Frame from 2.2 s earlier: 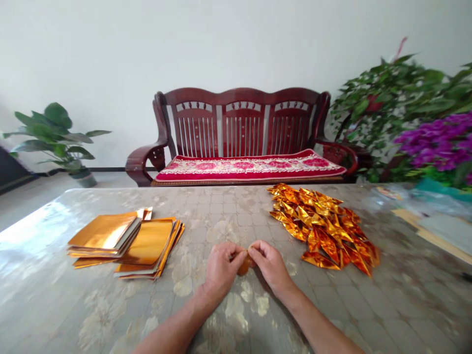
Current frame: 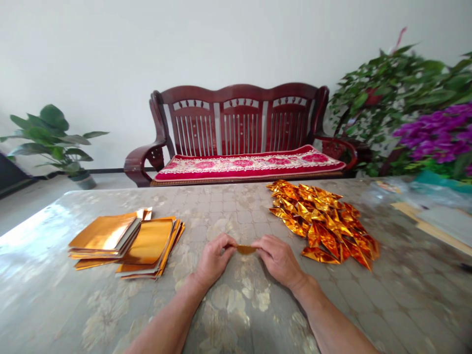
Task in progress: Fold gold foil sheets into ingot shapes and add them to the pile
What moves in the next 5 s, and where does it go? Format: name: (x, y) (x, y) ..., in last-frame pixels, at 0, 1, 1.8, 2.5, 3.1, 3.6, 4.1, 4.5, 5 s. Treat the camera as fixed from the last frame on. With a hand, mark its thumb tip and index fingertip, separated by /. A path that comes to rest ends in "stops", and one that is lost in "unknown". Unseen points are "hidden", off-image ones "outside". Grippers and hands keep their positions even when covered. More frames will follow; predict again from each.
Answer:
left hand: (232, 247)/(236, 249) (240, 251)/(243, 256) stops
right hand: (260, 248)/(250, 248) (255, 254)/(248, 256) (253, 253)/(247, 256) (252, 252)/(247, 256) (253, 251)/(248, 256) (254, 250)/(249, 255) (254, 250)/(249, 255) (253, 250)/(248, 256) (252, 252)/(244, 256)

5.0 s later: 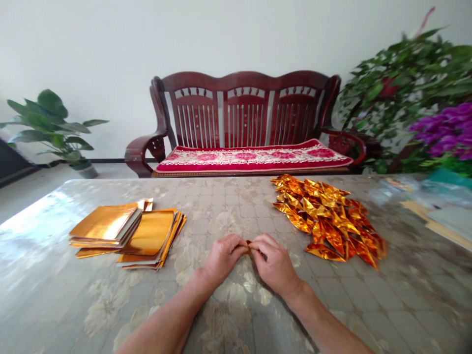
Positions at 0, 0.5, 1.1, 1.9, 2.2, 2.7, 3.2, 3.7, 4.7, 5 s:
folded gold foil ingot: (249, 246) (246, 242) (244, 243) (248, 241) (247, 240) (246, 240) (250, 235) (250, 238) (249, 242) (249, 243)
left hand: (246, 247)/(248, 250) (243, 244)/(242, 240) (245, 246)/(246, 245) (237, 241)/(241, 243) (236, 241)/(239, 242) (238, 240)/(241, 241) (236, 237)/(243, 229) (239, 240)/(244, 236) (240, 242)/(243, 242) (240, 243)/(247, 239)
right hand: (255, 247)/(247, 250) (255, 245)/(246, 246) (253, 248)/(243, 245) (261, 247)/(247, 237) (258, 247)/(246, 235) (258, 244)/(249, 237) (263, 239)/(254, 232) (262, 240)/(253, 234) (257, 241)/(252, 235) (257, 240)/(251, 235)

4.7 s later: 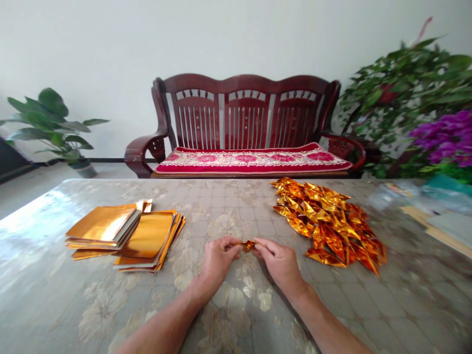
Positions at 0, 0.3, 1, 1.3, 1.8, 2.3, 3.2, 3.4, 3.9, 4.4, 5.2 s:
left hand: (240, 246)/(243, 245) (240, 247)/(247, 242) (239, 247)/(243, 250) (238, 246)/(244, 250) (241, 248)/(245, 251) (242, 251)/(245, 252) (244, 253)/(243, 261) (243, 253)/(244, 262) (242, 253)/(243, 263) (244, 248)/(248, 248) (238, 247)/(243, 241)
right hand: (257, 245)/(251, 239) (257, 244)/(251, 239) (257, 245)/(251, 238) (256, 247)/(249, 242) (253, 249)/(247, 246) (254, 248)/(248, 247) (253, 248)/(246, 247) (254, 248)/(246, 250) (252, 249)/(245, 252) (253, 247)/(245, 243) (258, 247)/(252, 237)

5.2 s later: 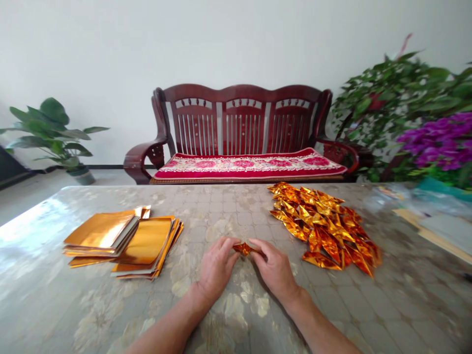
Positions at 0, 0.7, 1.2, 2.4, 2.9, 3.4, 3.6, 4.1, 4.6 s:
left hand: (236, 252)/(241, 245) (239, 252)/(245, 254) (235, 250)/(244, 250) (234, 248)/(240, 249) (234, 250)/(239, 251) (240, 250)/(239, 254) (237, 250)/(237, 250) (239, 248)/(244, 252) (239, 248)/(243, 254)
right hand: (256, 251)/(249, 242) (258, 251)/(251, 254) (258, 254)/(249, 254) (257, 252)/(245, 249) (255, 252)/(245, 250) (253, 251)/(250, 258) (252, 253)/(252, 251) (252, 253)/(246, 255) (250, 251)/(247, 256)

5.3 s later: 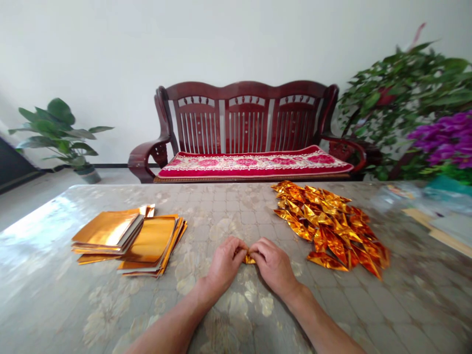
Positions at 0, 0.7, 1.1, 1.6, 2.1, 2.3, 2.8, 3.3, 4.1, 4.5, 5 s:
folded gold foil ingot: (249, 258) (250, 257) (250, 251) (247, 247) (252, 245) (252, 248) (249, 251) (248, 251) (247, 245) (244, 246) (242, 250)
left hand: (243, 250)/(247, 254) (245, 251)/(247, 254) (241, 246)/(242, 248) (236, 239)/(243, 237) (241, 247)/(248, 246) (242, 249)/(248, 249) (242, 252)/(246, 253) (242, 252)/(246, 254) (244, 249)/(246, 250) (241, 249)/(244, 252) (238, 248)/(241, 253)
right hand: (254, 251)/(251, 256) (255, 251)/(250, 253) (263, 246)/(255, 243) (261, 252)/(252, 252) (266, 250)/(257, 250) (264, 250)/(256, 251) (256, 254)/(251, 255) (255, 254)/(248, 254) (252, 254)/(242, 246) (251, 255)/(240, 244) (248, 257)/(239, 255)

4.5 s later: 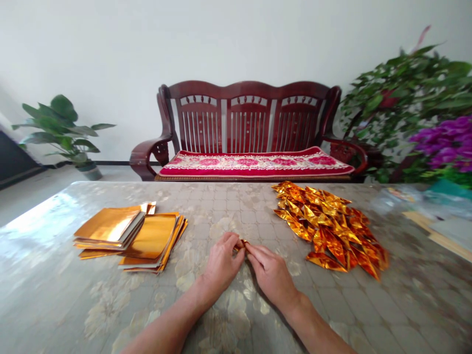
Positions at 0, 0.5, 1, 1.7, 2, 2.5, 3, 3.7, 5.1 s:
folded gold foil ingot: (244, 245) (241, 249) (246, 256) (248, 257) (248, 256) (248, 255) (249, 256) (243, 246) (249, 248)
right hand: (251, 254)/(240, 243) (248, 256)/(239, 253) (250, 251)/(247, 255) (253, 249)/(251, 257) (254, 245)/(252, 253) (252, 248)/(251, 254) (251, 247)/(251, 253) (258, 254)/(249, 247) (256, 251)/(251, 252)

